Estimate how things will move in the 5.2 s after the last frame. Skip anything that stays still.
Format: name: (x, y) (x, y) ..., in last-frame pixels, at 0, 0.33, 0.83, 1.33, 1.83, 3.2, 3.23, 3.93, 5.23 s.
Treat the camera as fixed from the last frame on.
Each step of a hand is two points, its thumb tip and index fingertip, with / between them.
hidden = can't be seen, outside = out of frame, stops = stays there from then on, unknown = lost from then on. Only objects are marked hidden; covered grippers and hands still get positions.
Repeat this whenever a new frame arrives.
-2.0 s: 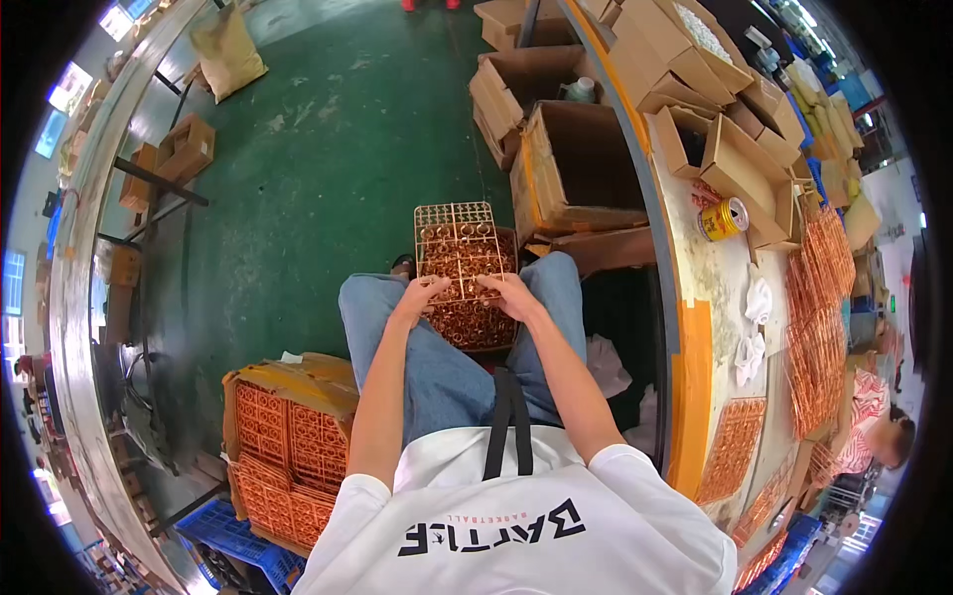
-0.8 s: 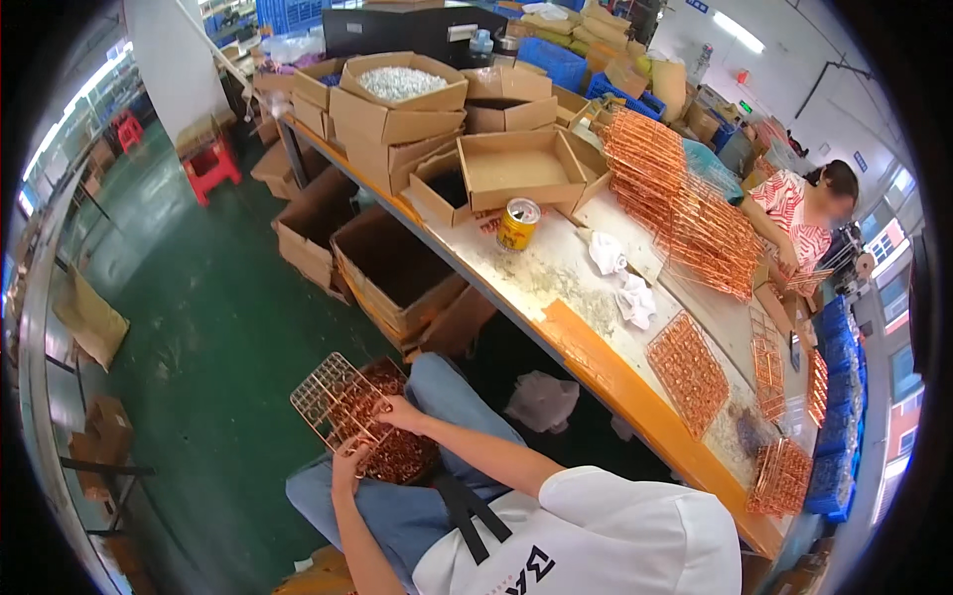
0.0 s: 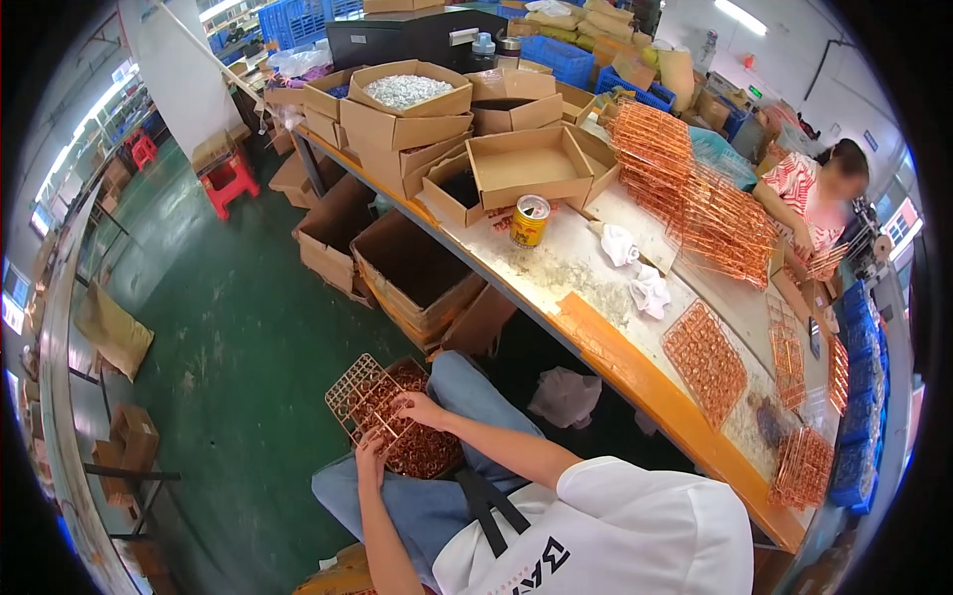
copper-coloured plastic grid frame with rings: (372, 406) (371, 402) (378, 421) (386, 427) (399, 439) (408, 428) (408, 426) (376, 437) hidden
left hand: (379, 441)/(377, 429) (377, 435)/(372, 424) (350, 434)/(361, 426) (367, 441)/(365, 439) (360, 434)/(373, 434) (380, 425)/(380, 423) (382, 422)/(383, 420) (336, 426)/(350, 417) (330, 523)/(313, 507)
right hand: (397, 415)/(389, 407) (399, 397)/(388, 403) (400, 413)/(394, 407) (394, 405)/(392, 421) (397, 415)/(397, 416) (407, 400)/(401, 392) (409, 396)/(403, 389) (398, 406)/(390, 410) (511, 494)/(497, 489)

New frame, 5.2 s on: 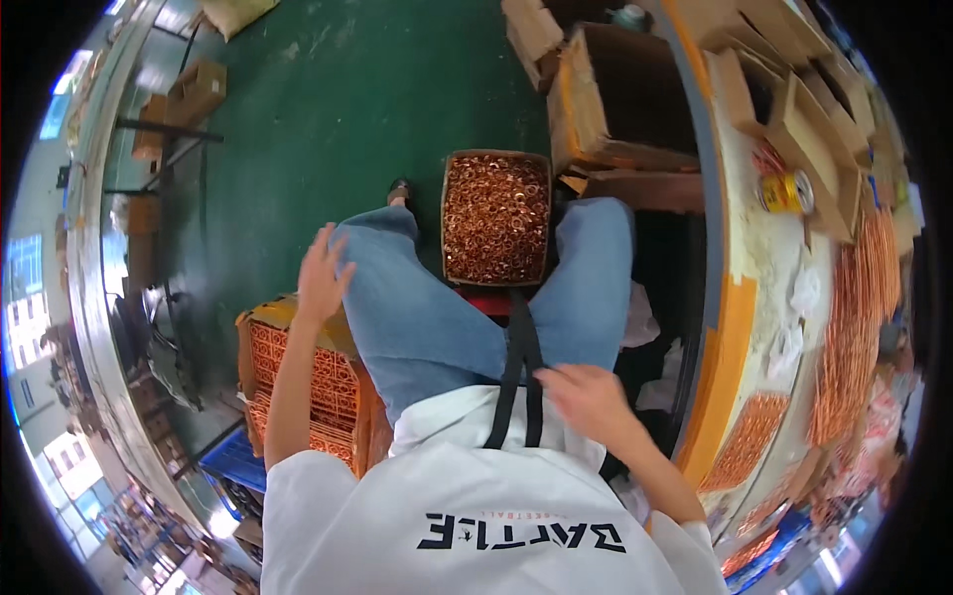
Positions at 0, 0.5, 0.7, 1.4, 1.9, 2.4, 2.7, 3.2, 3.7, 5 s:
copper-coloured plastic grid frame with rings: (744, 442) (744, 442) (744, 442) (744, 442) (744, 442) (744, 442) (744, 442) (740, 430) (792, 460) (482, 217)
left hand: (353, 264)/(348, 236) (330, 278)/(343, 261) (331, 274)/(344, 257) (689, 449)/(697, 448) (671, 551)/(675, 551) (671, 541)/(676, 538) (684, 443)/(710, 441) (553, 355)/(568, 324) (615, 350)/(628, 320) (457, 211)/(458, 207)
right hand: (556, 393)/(550, 378) (491, 287)/(486, 277) (500, 283)/(496, 276) (684, 414)/(692, 407) (585, 379)/(594, 363) (556, 392)/(561, 363) (756, 431)/(771, 421) (760, 448)/(771, 449) (797, 488)/(792, 487) (501, 226)/(493, 223)

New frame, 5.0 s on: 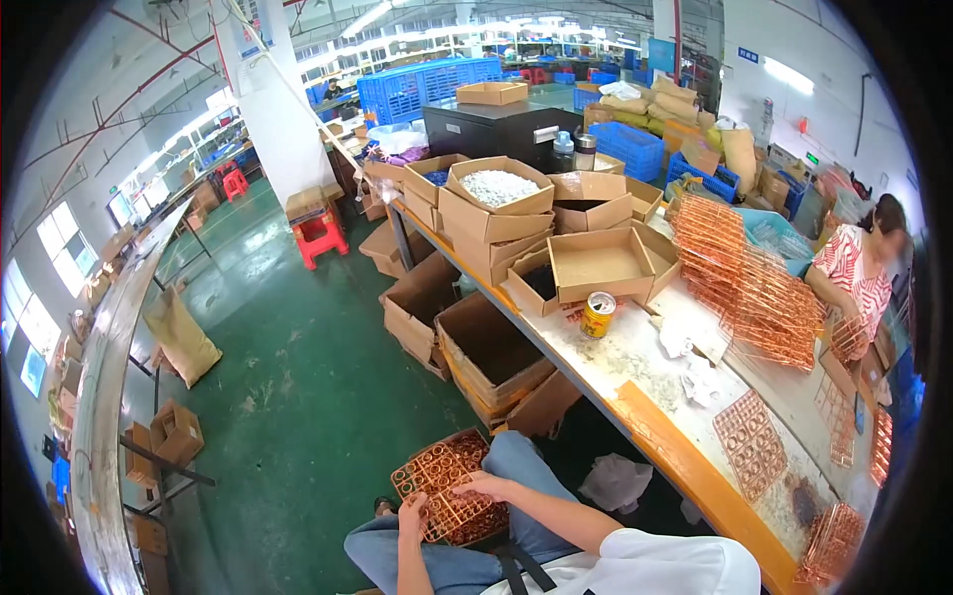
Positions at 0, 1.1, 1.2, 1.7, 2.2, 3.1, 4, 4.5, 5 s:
copper-coloured plastic grid frame with rings: (445, 491) (449, 482) (452, 484) (446, 484) (455, 487) (459, 491) (457, 498) (460, 498) (461, 507)
left hand: (424, 495)/(424, 493) (439, 500)/(429, 494) (441, 505)/(434, 497) (433, 493)/(434, 487) (426, 500)/(432, 502) (436, 492)/(434, 495) stops
right hand: (458, 488)/(452, 490) (462, 488)/(459, 486) (467, 491)/(461, 488) (467, 480)/(461, 472) (460, 474)/(456, 474) (462, 480)/(461, 483) (460, 487)/(455, 482) (462, 482)/(457, 480) (461, 474)/(457, 474)

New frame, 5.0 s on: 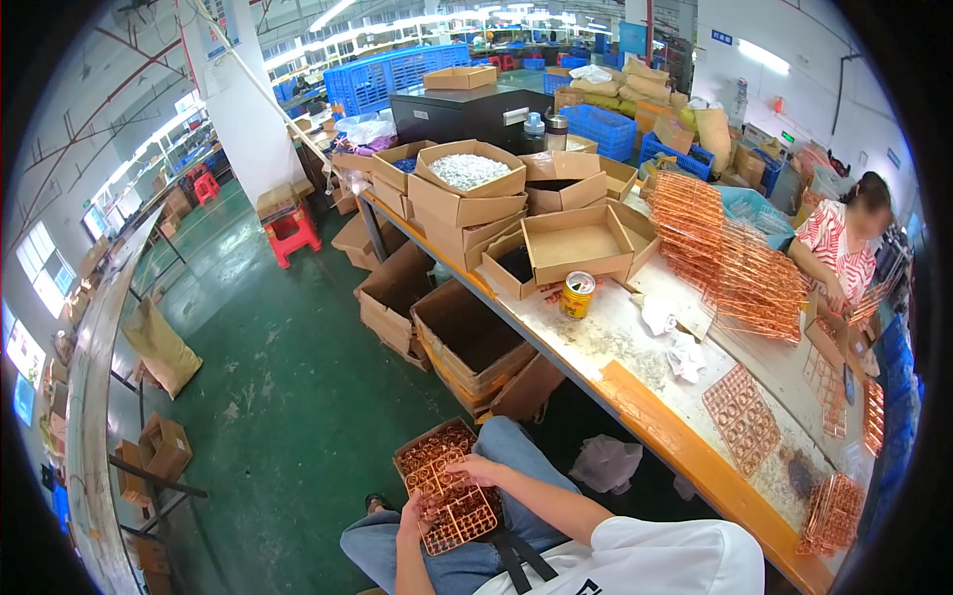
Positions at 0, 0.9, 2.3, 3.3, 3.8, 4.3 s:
copper-coloured plastic grid frame with rings: (450, 501) (442, 503) (457, 491) (446, 504) (470, 505) (472, 502)
left hand: (415, 489)/(425, 495) (418, 489)/(419, 490) (425, 483)/(432, 484) (399, 494)/(404, 489) (432, 486)/(432, 491) (437, 483)/(440, 497)

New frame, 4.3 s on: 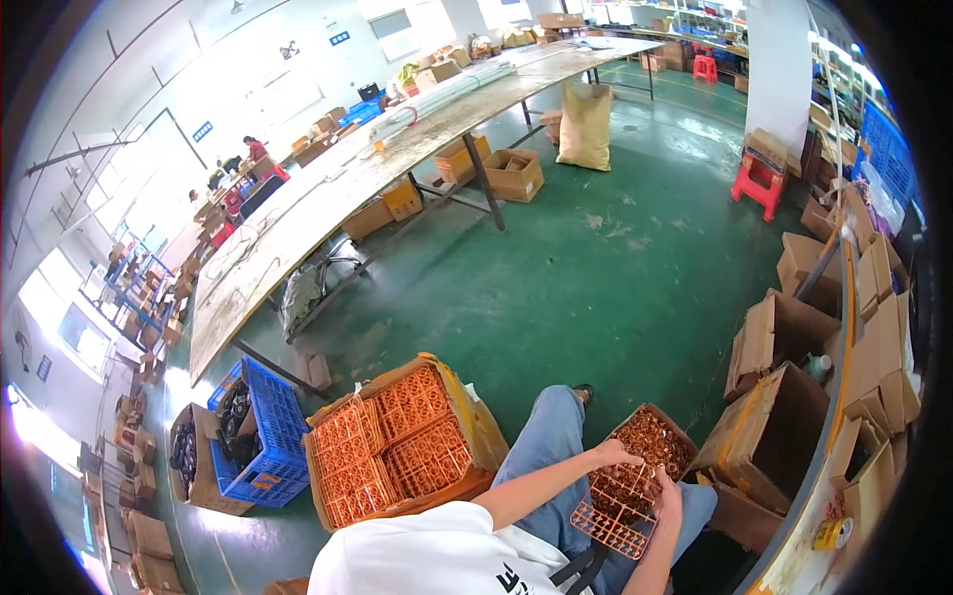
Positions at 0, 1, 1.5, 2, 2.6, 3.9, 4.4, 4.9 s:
copper-coloured plastic grid frame with rings: (624, 498) (619, 503) (612, 499) (607, 485) (616, 516) hidden hidden hidden
left hand: (642, 462)/(624, 466) (637, 466)/(635, 467) (631, 456)/(628, 452) (630, 425)/(637, 429) (649, 432)/(649, 429) (601, 520)/(618, 503) (577, 460)/(589, 443) (645, 514)/(659, 500)
right hand: (665, 468)/(657, 475) (658, 479)/(657, 477) (664, 471)/(666, 467) (673, 457)/(675, 451) (744, 556)/(744, 540) unknown

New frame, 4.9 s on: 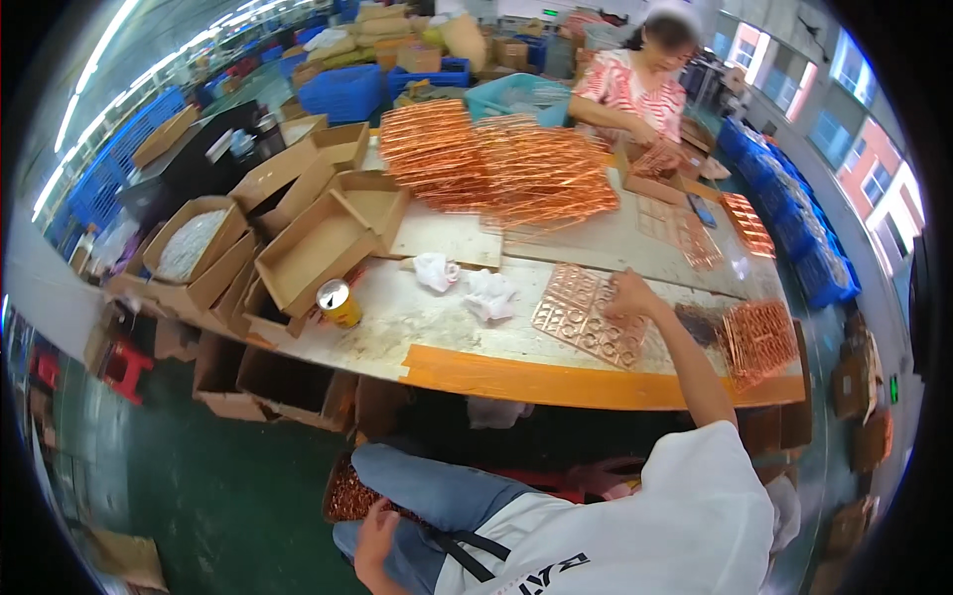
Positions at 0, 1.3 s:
copper-coloured plastic grid frame with rings: (591, 315) (341, 526)
left hand: (400, 517)/(386, 504) (380, 550)/(358, 545)
right hand: (616, 313)/(624, 285) (385, 516)/(383, 517)

